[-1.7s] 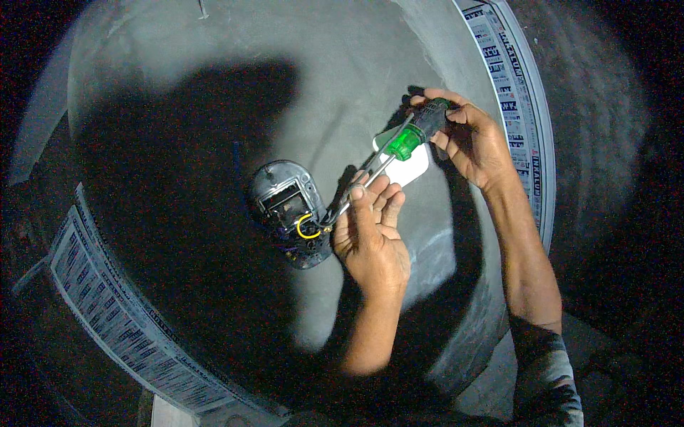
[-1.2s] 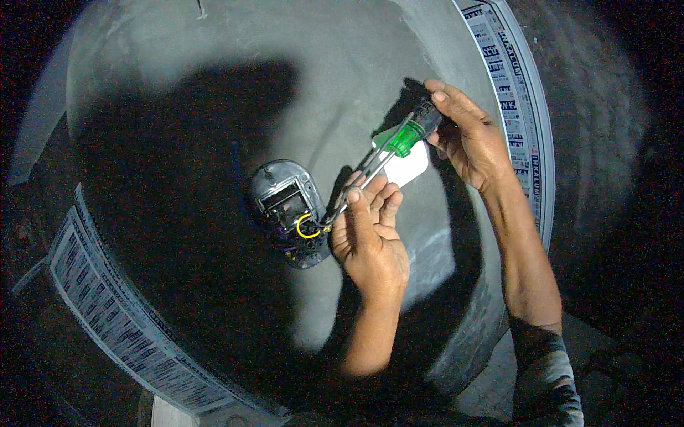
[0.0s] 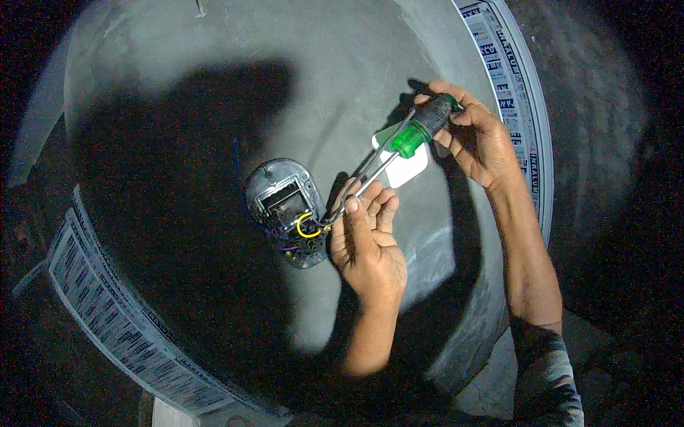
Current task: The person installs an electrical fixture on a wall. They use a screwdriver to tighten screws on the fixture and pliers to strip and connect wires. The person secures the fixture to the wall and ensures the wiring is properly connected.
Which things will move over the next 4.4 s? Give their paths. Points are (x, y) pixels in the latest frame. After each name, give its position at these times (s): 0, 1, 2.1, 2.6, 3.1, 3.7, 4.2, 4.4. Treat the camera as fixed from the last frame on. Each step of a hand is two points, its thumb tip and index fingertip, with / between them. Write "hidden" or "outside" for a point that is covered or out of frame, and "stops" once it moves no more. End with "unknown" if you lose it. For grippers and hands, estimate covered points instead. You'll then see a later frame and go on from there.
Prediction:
green-handled screwdriver: (398, 152) (398, 152) (437, 298) (444, 296) (445, 281) (455, 309) (460, 319) (467, 317)
left hand: (349, 203)/(352, 180) (345, 208)/(349, 179) (350, 268)/(355, 230) (344, 267)/(359, 236) (347, 264)/(361, 243) (338, 285)/(354, 262) (329, 293)/(345, 269) (326, 288)/(344, 270)
right hand: (454, 89)/(429, 80) (442, 104)/(430, 82) (464, 364)/(482, 358) (450, 366)/(444, 353) (443, 350)/(453, 324) (433, 372)/(464, 342) (436, 394)/(424, 394) (444, 394)/(418, 401)

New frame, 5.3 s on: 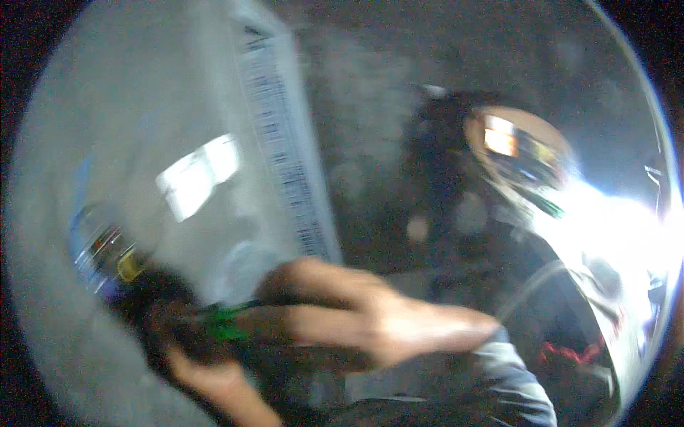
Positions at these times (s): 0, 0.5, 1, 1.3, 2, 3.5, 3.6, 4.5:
green-handled screwdriver: (212, 321) (452, 351) hidden (641, 322) (637, 327) (637, 327) (637, 327) hidden
blue wire: (79, 208) (79, 208) (79, 208) (79, 208) (79, 208) (79, 208) (79, 208) (94, 202)
left hand: (175, 322)/(169, 298) (291, 332)/(306, 304) (393, 337)/(403, 328) (376, 337)/(381, 331) (391, 350)/(395, 342) (421, 346)/(423, 332) (413, 343)/(417, 328) (96, 230)/(88, 195)
right hand: (296, 361)/(272, 330) (466, 380)/(490, 354) unknown

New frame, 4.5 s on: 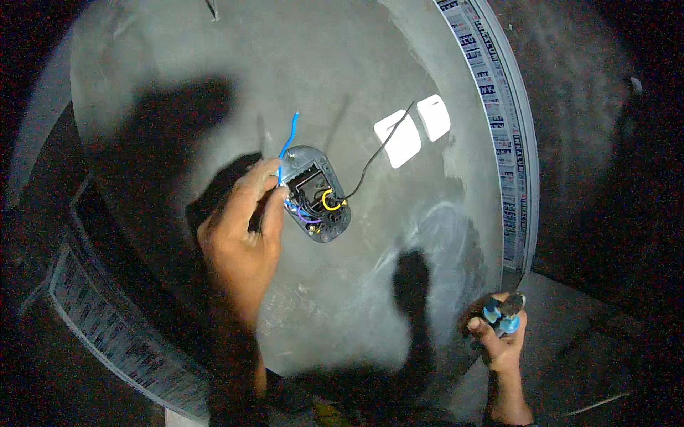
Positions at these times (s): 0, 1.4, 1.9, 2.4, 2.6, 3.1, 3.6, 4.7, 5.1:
blue-handled cutting pliers: (504, 316) (435, 275) (396, 191) (392, 193) (386, 193) (397, 159) (400, 192) (360, 160) (365, 170)
blue wire: (281, 162) (336, 185) (344, 178) (346, 183) (346, 182) (352, 167) (345, 134) (343, 130) (317, 153)
left hand: (280, 191)/(272, 162) (299, 173)/(317, 172) (313, 161)/(327, 166) (318, 166)/(328, 168) (320, 166)/(328, 168) (333, 168)/(336, 162) (340, 139)/(334, 132) (330, 138)/(330, 137) (331, 145)/(329, 142)
right hand: (468, 321)/(482, 309) (410, 279)/(410, 266) (361, 197)/(370, 187) (356, 203)/(366, 191) (354, 203)/(362, 191) (364, 174)/(367, 158) (386, 209)/(385, 194) (366, 185)/(373, 143) (363, 192)/(372, 164)

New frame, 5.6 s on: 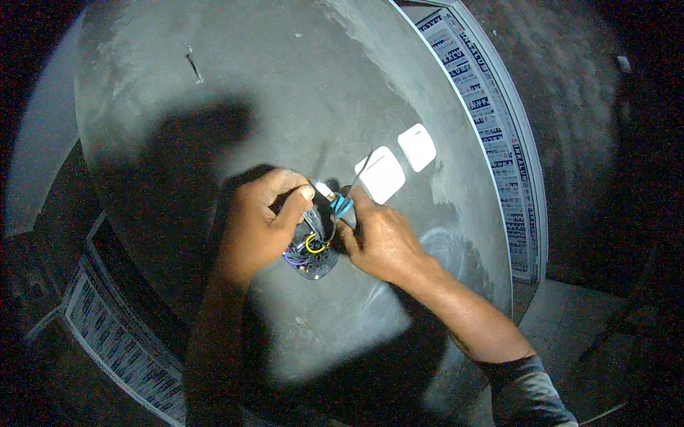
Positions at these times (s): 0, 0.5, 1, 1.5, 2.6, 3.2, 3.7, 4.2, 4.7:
blue-handled cutting pliers: (341, 206) (346, 214) (343, 216) (348, 221) (365, 210) (376, 186) (340, 161) (353, 220) (410, 257)
blue wire: (283, 210) (281, 212) (279, 214) (319, 200) (296, 212) (298, 206) (306, 215) (314, 225) (314, 233)
black wire: (351, 187) (351, 187) (351, 187) (351, 187) (351, 187) (348, 186) (319, 176) stops
left hand: (306, 191)/(307, 191) (316, 199)/(312, 197) (310, 204)/(310, 204) (313, 210)/(313, 202) (314, 209)/(296, 211) (285, 214)/(291, 202) (302, 246)/(305, 239) (306, 234)/(305, 226) (311, 254)/(309, 245)
right hand: (341, 227)/(349, 199) (345, 234)/(353, 209) (335, 236)/(344, 209) (339, 245)/(354, 236) (343, 230)/(351, 234) (334, 210)/(342, 201) (317, 194)/(323, 188) (329, 241)/(329, 226) (376, 270)/(380, 258)

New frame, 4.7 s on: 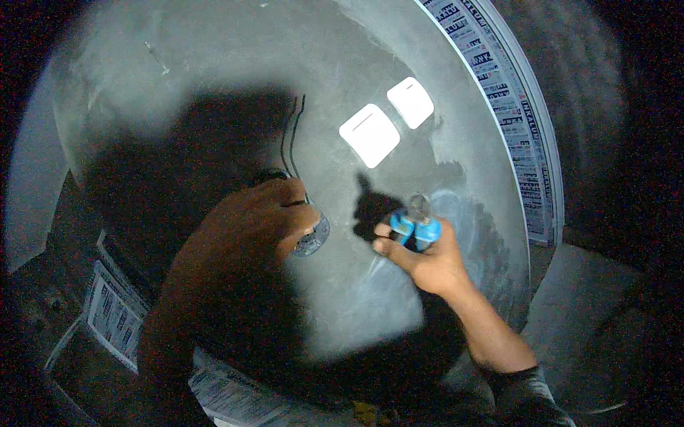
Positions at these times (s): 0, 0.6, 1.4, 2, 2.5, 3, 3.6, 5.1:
blue-handled cutting pliers: (415, 230) (451, 236) (460, 238) (456, 243) (459, 246) (437, 269) (622, 318) hidden
blue wire: (301, 214) (304, 223) (302, 206) (318, 210) (314, 194) (310, 219) stops
left hand: (301, 237)/(298, 227) (300, 225)/(295, 219) (307, 214)/(299, 208) (315, 207)/(309, 201) (316, 207)/(314, 194) (265, 250)/(255, 221) (603, 258)/(603, 251) unknown
right hand: (377, 246)/(381, 232) (415, 247)/(419, 237) (428, 248)/(431, 240) (426, 254)/(431, 247) (431, 257)/(435, 252) (409, 267)/(416, 267) unknown

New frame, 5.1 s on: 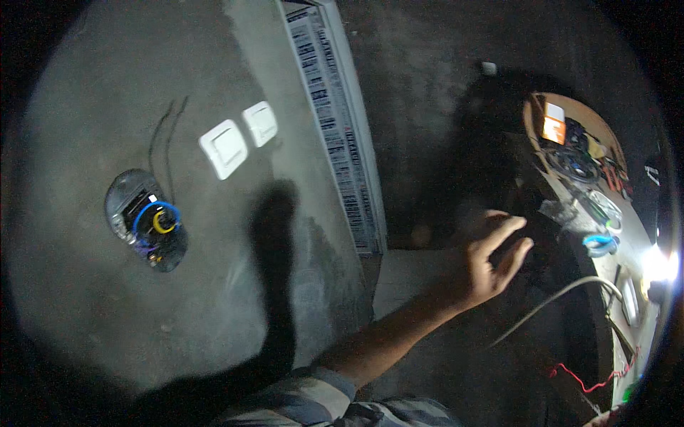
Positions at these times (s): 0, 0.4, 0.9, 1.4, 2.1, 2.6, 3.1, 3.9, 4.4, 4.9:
green-handled screwdriver: hidden (390, 272) (235, 157) (218, 161) (221, 162) (221, 161) (220, 162) (202, 153) stops
left hand: (529, 244)/(525, 220) (221, 266)/(186, 250) (177, 232)/(149, 188) (174, 236)/(155, 209) (183, 241)/(158, 211) (181, 242)/(153, 209) (181, 249)/(153, 218) (181, 245)/(164, 214) (182, 248)/(168, 225) (183, 243)/(168, 220)

